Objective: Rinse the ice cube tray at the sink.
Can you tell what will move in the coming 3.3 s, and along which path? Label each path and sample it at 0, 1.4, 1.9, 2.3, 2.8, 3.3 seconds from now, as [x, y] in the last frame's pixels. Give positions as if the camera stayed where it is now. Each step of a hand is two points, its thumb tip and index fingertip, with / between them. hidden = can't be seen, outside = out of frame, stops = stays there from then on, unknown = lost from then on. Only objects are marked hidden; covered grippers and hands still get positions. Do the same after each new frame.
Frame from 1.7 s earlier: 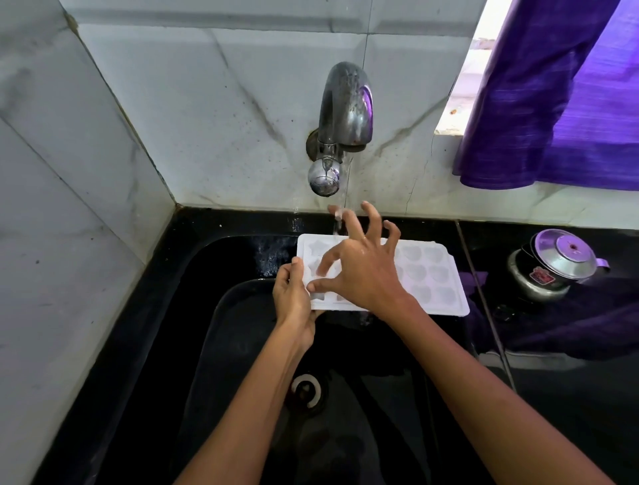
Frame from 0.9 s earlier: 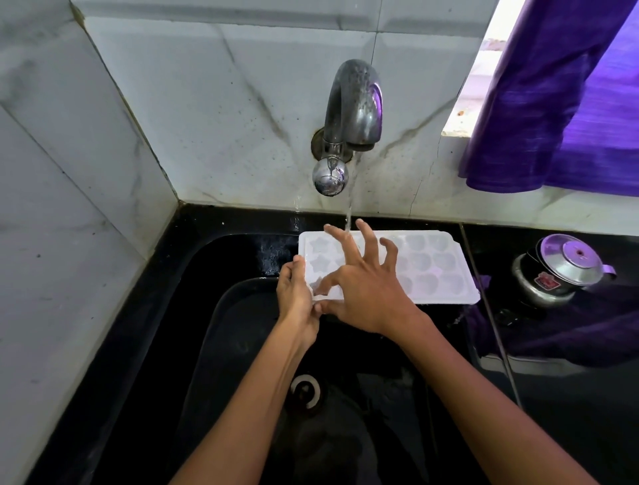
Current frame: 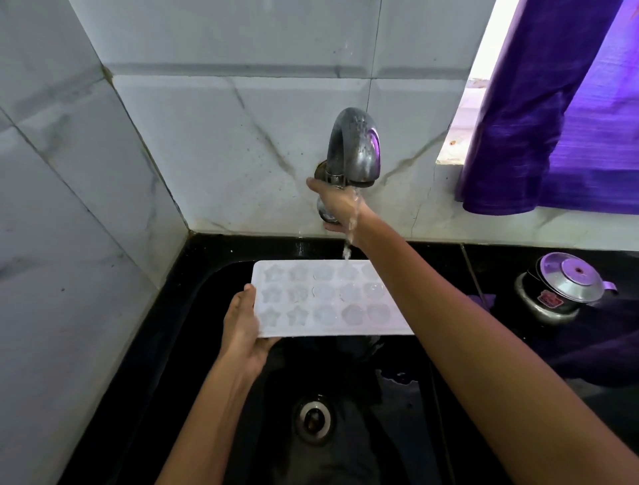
white ice cube tray: [339, 297] [332, 301] [332, 325] [331, 346] [338, 389] [337, 431]
left hand: [253, 282]/[267, 287] [244, 293]/[261, 292] [235, 320]/[255, 317] [233, 341]/[252, 338] [253, 379]/[268, 382] [257, 424]/[268, 429]
right hand: [307, 183]/[316, 192] [308, 229]/[298, 231] [393, 286]/[383, 279] [425, 332]/[411, 329] [415, 395]/[407, 380] [412, 441]/[404, 427]

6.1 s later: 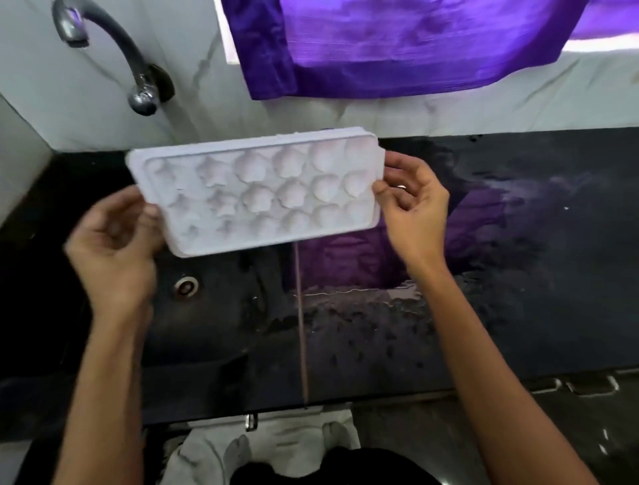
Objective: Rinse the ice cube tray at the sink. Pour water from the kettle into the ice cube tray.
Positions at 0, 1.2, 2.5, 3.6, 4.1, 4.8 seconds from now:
white ice cube tray: [265, 192] [373, 262] [369, 259] stops
small lidded steel kettle: [327, 155] [327, 155] [328, 151] [467, 212] [476, 225] [480, 221]
left hand: [142, 206]/[132, 196] [315, 261]/[301, 244] [342, 150]/[321, 148] [479, 212]/[452, 204] [476, 221]/[464, 220] [473, 217]/[467, 219]
right hand: [376, 185]/[382, 160] [429, 250]/[432, 244] [341, 142]/[351, 153] [488, 214]/[495, 217] [491, 219]/[506, 222] [494, 214]/[512, 218]

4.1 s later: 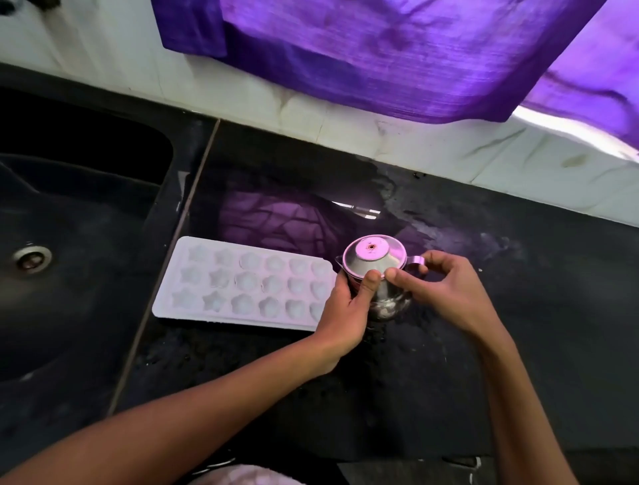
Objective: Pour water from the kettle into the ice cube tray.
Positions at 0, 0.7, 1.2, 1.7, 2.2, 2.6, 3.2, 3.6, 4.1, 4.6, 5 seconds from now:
small lidded steel kettle: [377, 273] [381, 269] [386, 266] [383, 269] [380, 289] [384, 288] [387, 285] [382, 305] [388, 312] [394, 307] [399, 296]
left hand: [376, 269]/[369, 262] [374, 264]/[373, 262] [377, 263]/[377, 257] [380, 279]/[370, 255] [369, 294]/[366, 274] [373, 292]/[371, 274] [382, 293]/[372, 265] [379, 310]/[368, 281] [380, 318]/[373, 295] [390, 317]/[378, 284] [397, 315]/[379, 274]
right hand: [387, 275]/[409, 277] [389, 269]/[414, 275] [397, 264]/[417, 272] [399, 283]/[417, 286] [399, 269]/[407, 290] [405, 266]/[412, 288] [417, 267]/[416, 286] [410, 279]/[409, 297] [411, 282]/[418, 305] [420, 283]/[428, 305] [435, 274]/[435, 297]

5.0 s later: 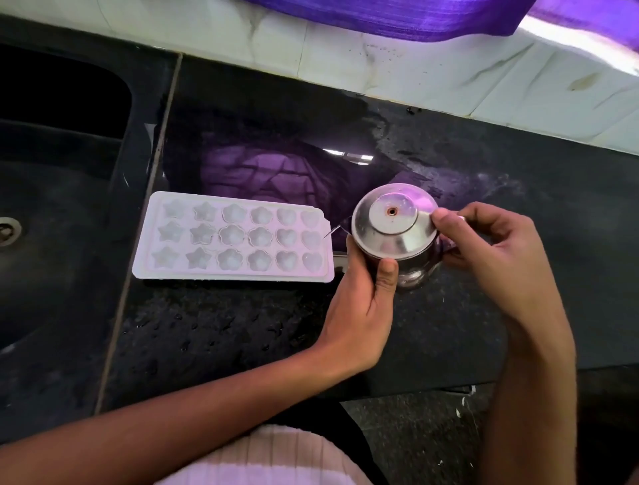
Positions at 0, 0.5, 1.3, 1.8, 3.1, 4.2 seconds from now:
small lidded steel kettle: [396, 233] [363, 213] [347, 209] [350, 205] [358, 230] [357, 232]
left hand: [394, 256]/[374, 215] [349, 214]/[349, 195] [327, 213]/[335, 205] [331, 207]/[340, 200] [344, 234]/[345, 231] [350, 250]/[342, 219]
right hand: [435, 209]/[435, 234] [386, 196]/[397, 217] [359, 177]/[373, 200] [361, 169]/[377, 195] [372, 200]/[384, 219] [377, 208]/[388, 219]

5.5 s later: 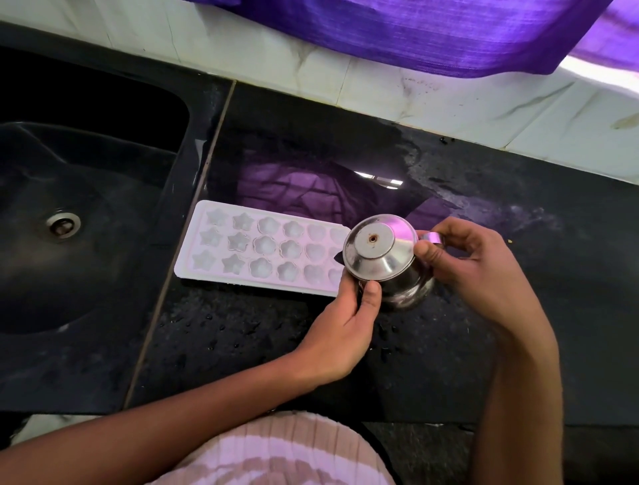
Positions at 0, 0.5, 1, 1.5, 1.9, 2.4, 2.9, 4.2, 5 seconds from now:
small lidded steel kettle: [387, 260] [370, 230] [356, 217] [353, 217] [354, 213] [355, 218] [356, 232] [357, 248] [358, 246]
left hand: [378, 277]/[369, 247] [354, 240]/[356, 219] [334, 222]/[344, 211] [334, 223]/[345, 216] [336, 220]/[346, 208] [333, 224]/[341, 207] [336, 238]/[346, 230] [345, 262]/[346, 240] [350, 264]/[348, 236]
right hand: [414, 243]/[417, 249] [398, 208]/[401, 220] [366, 194]/[382, 204] [360, 192]/[377, 202] [368, 189]/[382, 200] [368, 195]/[383, 203] [359, 208]/[376, 212] [361, 229]/[377, 230] [368, 227]/[380, 227]

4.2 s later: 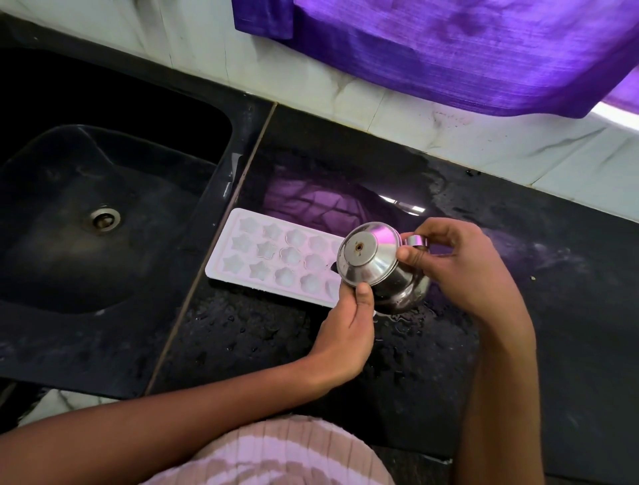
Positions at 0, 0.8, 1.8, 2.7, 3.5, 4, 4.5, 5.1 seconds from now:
small lidded steel kettle: [381, 266] [383, 264] [356, 230] [356, 224] [351, 231] [352, 238] [354, 233] [348, 246]
left hand: [369, 278]/[370, 258] [375, 281]/[373, 254] [337, 238]/[346, 232] [333, 227]/[347, 228] [335, 243]/[344, 240] [335, 249]/[345, 244] [340, 247]/[348, 239] [349, 267]/[343, 244]
right hand: [388, 248]/[403, 251] [396, 247]/[407, 248] [372, 212]/[379, 215] [372, 197]/[373, 202] [380, 203]/[370, 208] [378, 208]/[368, 208] [388, 206]/[375, 209] [377, 211]/[363, 215]

